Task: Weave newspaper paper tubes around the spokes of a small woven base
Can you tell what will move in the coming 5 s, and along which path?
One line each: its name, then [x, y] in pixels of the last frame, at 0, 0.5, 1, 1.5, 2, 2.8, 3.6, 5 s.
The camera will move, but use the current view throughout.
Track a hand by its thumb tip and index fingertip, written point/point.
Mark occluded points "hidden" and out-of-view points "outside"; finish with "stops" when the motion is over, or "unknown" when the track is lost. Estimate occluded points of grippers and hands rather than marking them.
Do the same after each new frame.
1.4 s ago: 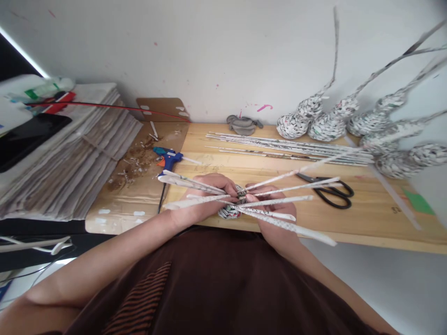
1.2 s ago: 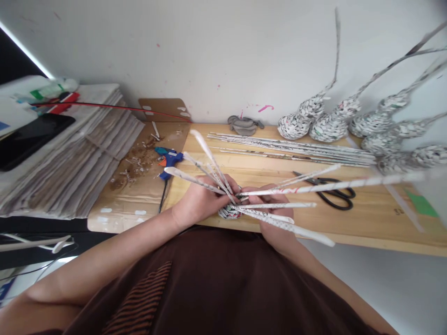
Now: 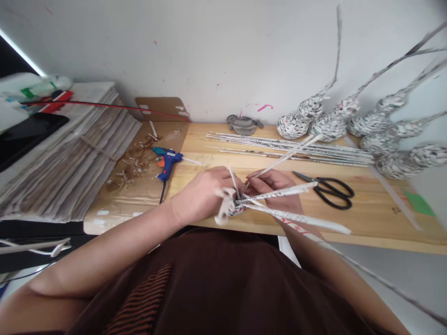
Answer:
left hand: [237, 192]/[241, 196] [233, 193]/[235, 198] [229, 188]/[230, 186] [232, 187]/[232, 191] [236, 192]/[235, 190] [232, 190]/[236, 190] [236, 190]/[236, 195] [236, 191]/[233, 195]
right hand: [249, 181]/[250, 182] [239, 178]/[244, 183] [238, 191]/[236, 183] [241, 201]/[241, 198] [245, 196]/[246, 195] [245, 206]/[243, 208] [248, 197]/[251, 200] [240, 204]/[235, 200]

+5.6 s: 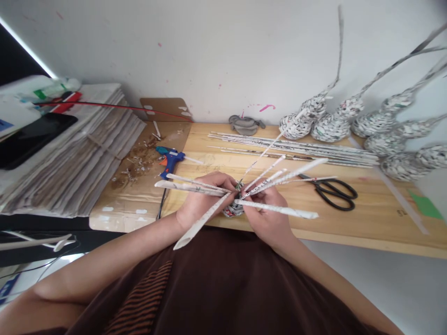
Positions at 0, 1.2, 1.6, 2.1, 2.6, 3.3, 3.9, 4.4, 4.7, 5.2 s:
left hand: [238, 192]/[234, 196] [232, 190]/[239, 189] [235, 191]/[239, 189] [236, 194]/[235, 198] [234, 193]/[233, 197] [232, 193]/[239, 194] [228, 193]/[238, 198] [227, 192]/[236, 197] [225, 192]/[233, 194] [231, 191]/[235, 190]
right hand: [242, 196]/[245, 193] [247, 199]/[244, 197] [246, 196]/[243, 189] [240, 195]/[241, 189] [239, 193]/[243, 196] [242, 193]/[245, 191] [239, 189]/[242, 191] [237, 203]/[235, 194] stops

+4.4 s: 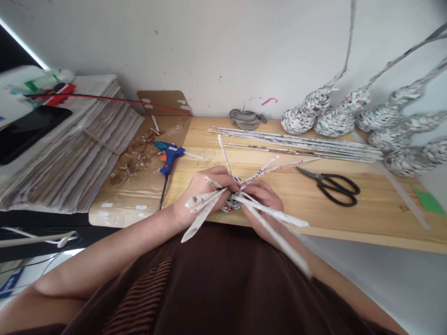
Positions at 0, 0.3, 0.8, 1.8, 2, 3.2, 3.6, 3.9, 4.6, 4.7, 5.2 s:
left hand: [229, 188]/[237, 193] [226, 188]/[234, 190] [233, 187]/[237, 186] [232, 188]/[232, 191] [230, 186]/[232, 191] [231, 191]/[232, 189] [237, 196]/[228, 191] [230, 186]/[233, 185] [229, 188]/[235, 189] [229, 189]/[236, 188] [231, 189]/[241, 198]
right hand: [238, 199]/[236, 190] [242, 198]/[237, 189] [246, 198]/[237, 190] [247, 197]/[242, 194] [249, 194]/[246, 192] [242, 181]/[239, 186] [242, 182]/[239, 188] [241, 185]/[237, 189] [237, 186]/[243, 183] [238, 184]/[242, 183] [234, 181]/[242, 184]

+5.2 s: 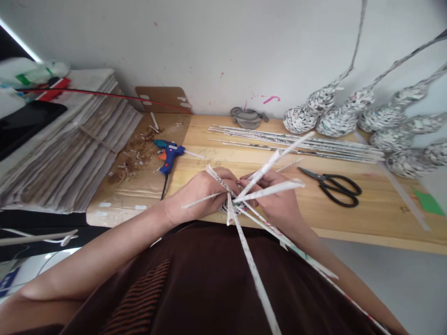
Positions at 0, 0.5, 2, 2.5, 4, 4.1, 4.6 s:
left hand: [234, 190]/[243, 199] [234, 189]/[232, 193] [230, 194]/[235, 195] [228, 190]/[235, 192] [234, 189]/[240, 192] stops
right hand: [237, 182]/[244, 185] [237, 186]/[240, 190] [245, 198]/[243, 197] [254, 190]/[254, 198] [242, 198]/[238, 193] [240, 199]/[237, 189] [249, 190]/[252, 189]

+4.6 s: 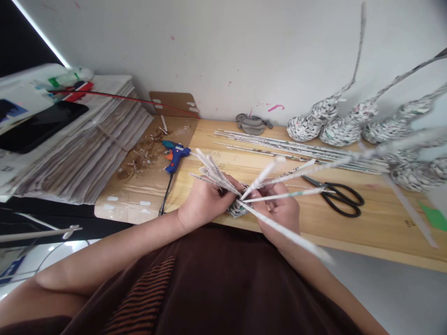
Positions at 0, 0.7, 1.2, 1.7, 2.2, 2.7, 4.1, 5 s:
left hand: [237, 189]/[241, 192] [236, 195]/[245, 202] [238, 191]/[241, 201] [237, 194]/[243, 193] [236, 191]/[240, 191] [236, 193]/[241, 193] [236, 192]/[245, 183] [236, 189]/[240, 188]
right hand: [250, 193]/[253, 191] [249, 187]/[256, 191] [246, 189]/[246, 189] [242, 199]/[238, 194] [248, 206]/[246, 200] [251, 192]/[246, 187] [249, 195]/[249, 195] [245, 194]/[245, 191]

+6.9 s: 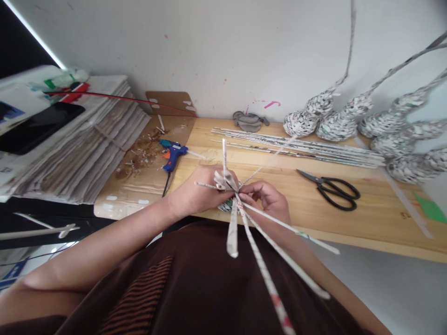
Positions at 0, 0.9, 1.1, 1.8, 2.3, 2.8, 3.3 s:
left hand: [235, 189]/[235, 191] [236, 192]/[240, 196] [236, 195]/[242, 197] [234, 185]/[233, 186] [237, 190]/[236, 194] [231, 187]/[230, 190] [230, 186]/[228, 188]
right hand: [240, 195]/[242, 193] [243, 191]/[247, 192] [245, 190]/[246, 190] [244, 188]/[241, 187] [247, 188]/[246, 190] [238, 191]/[239, 191] [236, 198]/[237, 188]

